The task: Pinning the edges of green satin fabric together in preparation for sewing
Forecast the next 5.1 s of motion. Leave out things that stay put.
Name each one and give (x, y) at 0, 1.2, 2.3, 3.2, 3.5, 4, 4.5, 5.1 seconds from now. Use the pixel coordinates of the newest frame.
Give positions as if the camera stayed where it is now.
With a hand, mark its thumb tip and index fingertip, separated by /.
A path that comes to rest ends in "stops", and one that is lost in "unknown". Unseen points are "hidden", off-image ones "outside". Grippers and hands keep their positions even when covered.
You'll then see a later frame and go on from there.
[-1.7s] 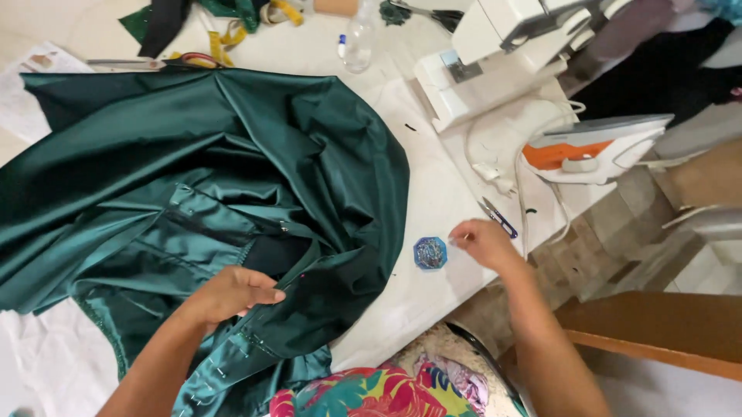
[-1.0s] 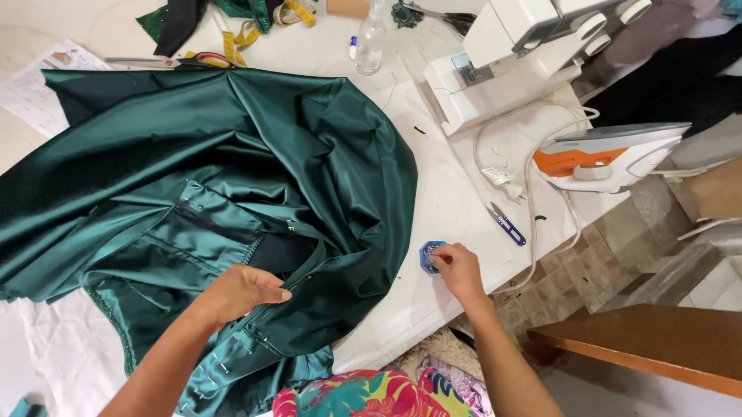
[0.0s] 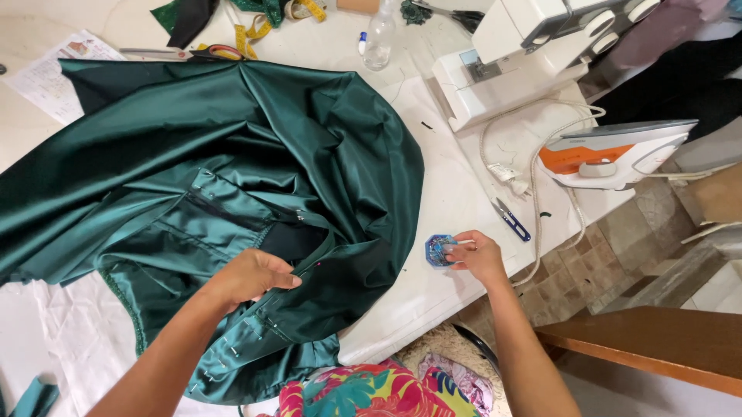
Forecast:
green satin garment: (256, 204) (229, 215) stops
sewing pin: (446, 250) (289, 307) (290, 299) (285, 298) (284, 301) (284, 309) stops
left hand: (299, 280)/(293, 274) (295, 289)/(292, 280) (295, 288)/(294, 280) (291, 289)/(290, 279) (294, 288)/(292, 277) (294, 288)/(293, 279) (277, 304)/(278, 292) (272, 294)/(269, 298)
right hand: (451, 251)/(454, 242) (299, 314)/(295, 312) (290, 310)/(295, 300) (280, 315)/(289, 299) (279, 317)/(293, 304) (281, 318)/(286, 317) (287, 315)/(289, 317) (286, 312)/(286, 311)

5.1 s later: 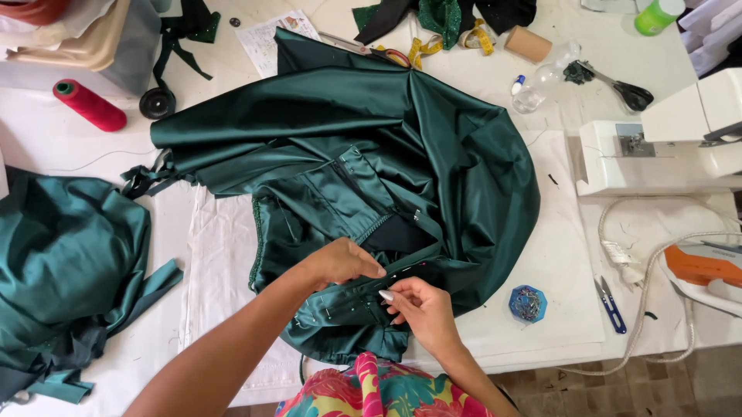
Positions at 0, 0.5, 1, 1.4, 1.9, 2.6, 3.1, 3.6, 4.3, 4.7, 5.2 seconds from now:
left hand: (385, 273)/(379, 276) (384, 273)/(378, 277) (384, 283)/(380, 275) (384, 279)/(379, 274) (381, 276)/(376, 273) (381, 277)/(378, 276) (382, 280)/(379, 278) (387, 287)/(384, 282) (415, 267)/(407, 271) stops
right hand: (388, 294)/(387, 294) (386, 293)/(387, 293) (385, 295)/(386, 293) (384, 296)/(384, 291) (384, 299)/(384, 294) (387, 299)/(386, 296) (387, 294)/(399, 289) (389, 301)/(412, 299) (437, 276)/(440, 266) (438, 277)/(442, 274) (434, 286)/(437, 275)

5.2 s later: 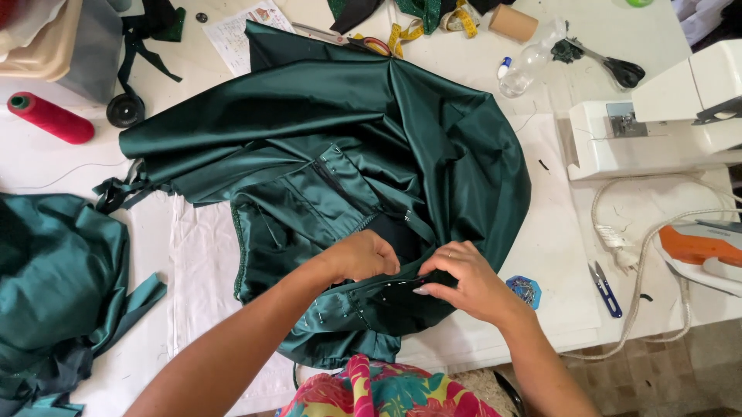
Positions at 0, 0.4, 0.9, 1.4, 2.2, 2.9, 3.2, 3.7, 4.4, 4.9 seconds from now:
green satin garment: (357, 192) (358, 194) (354, 195) (357, 196) (356, 191) (378, 186) (380, 186) (382, 188) (365, 192) (365, 193)
sewing pin: hidden hidden hidden hidden hidden hidden hidden (531, 295) (427, 291) (417, 298)
left hand: (396, 273)/(396, 271) (400, 275)/(402, 274) (351, 321)/(351, 298) (335, 311)/(334, 290) (413, 286)/(409, 273) (404, 286)/(399, 279) (403, 276)/(399, 272) (402, 277)/(400, 272) (413, 280)/(406, 270) (416, 282)/(407, 270)
right hand: (420, 289)/(422, 277) (424, 280)/(418, 248) (429, 280)/(431, 268) (427, 280)/(428, 266) (433, 277)/(431, 266) (516, 255)/(511, 240) (542, 306)/(542, 292) (534, 300)/(531, 296) (434, 309)/(433, 309) (420, 314)/(421, 316)

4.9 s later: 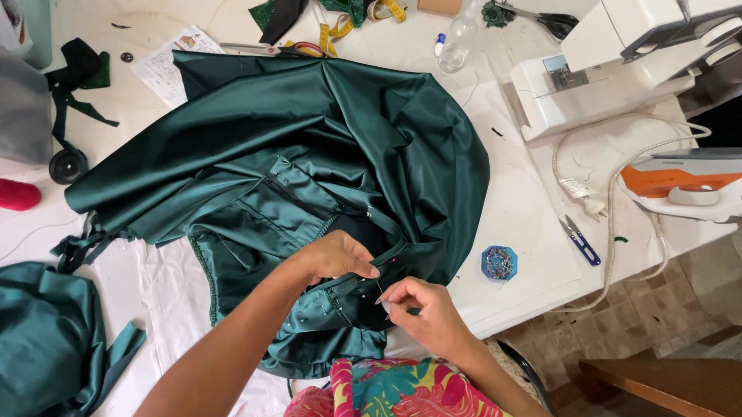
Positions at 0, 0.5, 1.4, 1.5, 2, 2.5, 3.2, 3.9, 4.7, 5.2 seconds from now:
sewing pin: (380, 291) (379, 291) (381, 279) (381, 279) (379, 276) (379, 276) (377, 276) (373, 278) stops
right hand: (386, 306)/(388, 308) (381, 304)/(380, 304) (387, 284)/(393, 292) (384, 283)/(392, 291) (379, 285)/(387, 272) (389, 285)/(385, 277) (387, 286)/(385, 276) (380, 287)/(381, 277) (376, 290)/(381, 288) (375, 293)/(393, 284)

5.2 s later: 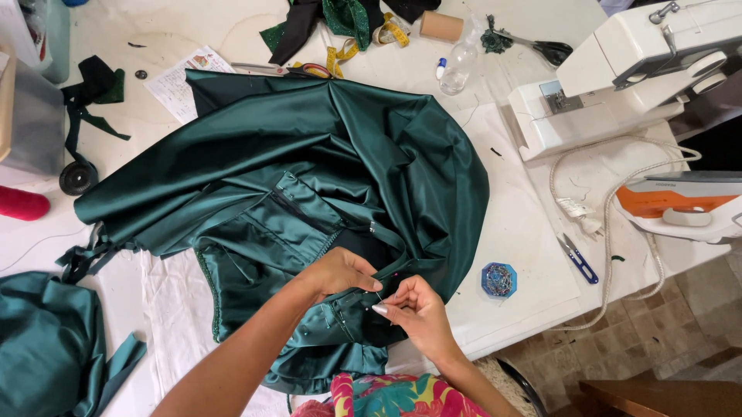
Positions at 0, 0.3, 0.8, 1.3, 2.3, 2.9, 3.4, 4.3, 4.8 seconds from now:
green satin garment: (315, 212) (316, 211) (316, 212) (317, 212) (328, 204) stops
left hand: (381, 288)/(378, 279) (371, 285)/(376, 276) (367, 282)/(374, 272) (368, 283)/(376, 274) (401, 265)/(397, 266) (407, 266)/(402, 265) (408, 273)/(399, 262) (415, 259)/(408, 257) (404, 251)/(402, 253)
right hand: (379, 308)/(396, 299) (379, 308)/(397, 299) (378, 307)/(395, 299) (378, 302)/(395, 297) (421, 279)/(425, 271) (419, 263)/(419, 258) (425, 254)/(413, 237) (430, 253)/(421, 238) (429, 253)/(420, 241)

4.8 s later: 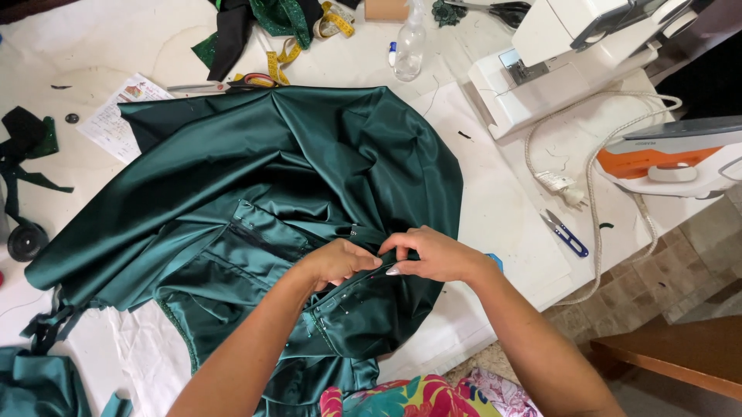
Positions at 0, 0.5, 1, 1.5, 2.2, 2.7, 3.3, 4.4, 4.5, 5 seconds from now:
green satin garment: (281, 231) (280, 231) (281, 227) (293, 222) (293, 223) (293, 226) (290, 228) (277, 229) stops
sewing pin: hidden hidden hidden hidden hidden (500, 259) (485, 257) (379, 277) stops
right hand: (394, 269)/(383, 257) (394, 267)/(389, 255) (417, 248)/(404, 232) (493, 278)/(489, 266) (489, 273)/(487, 270) (502, 266)/(498, 261) (494, 262)/(489, 255) (393, 282)/(387, 277) (393, 283)/(388, 277) (385, 282)/(386, 277)

